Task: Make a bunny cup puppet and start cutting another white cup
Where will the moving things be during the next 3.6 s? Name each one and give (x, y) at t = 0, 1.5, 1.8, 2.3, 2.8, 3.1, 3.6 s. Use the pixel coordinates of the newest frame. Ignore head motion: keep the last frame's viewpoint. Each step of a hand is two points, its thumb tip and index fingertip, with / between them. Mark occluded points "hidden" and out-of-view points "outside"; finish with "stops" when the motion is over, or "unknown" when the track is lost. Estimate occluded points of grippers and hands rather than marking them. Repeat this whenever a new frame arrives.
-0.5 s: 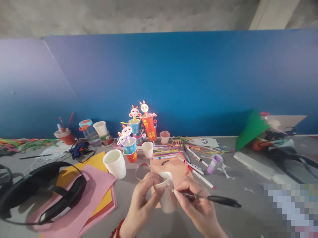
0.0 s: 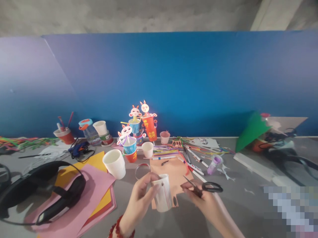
white paper cup: (162, 193) (162, 183) (167, 189) (162, 190) (154, 188) (151, 180) (138, 182)
black-handled scissors: (204, 187) (201, 191) (210, 190) (201, 205) (199, 200) (193, 195) (193, 194)
left hand: (159, 183)/(159, 188) (155, 194)/(163, 198) (157, 196)/(160, 199) (155, 186)/(156, 169) (151, 176)/(157, 173) (151, 186)/(148, 169) (137, 186)/(137, 169)
right hand: (184, 188)/(182, 190) (190, 187)/(194, 195) (184, 183)/(183, 189) (172, 191)/(171, 191) (197, 194)/(187, 188) (203, 197)/(186, 181) (192, 194)/(184, 188)

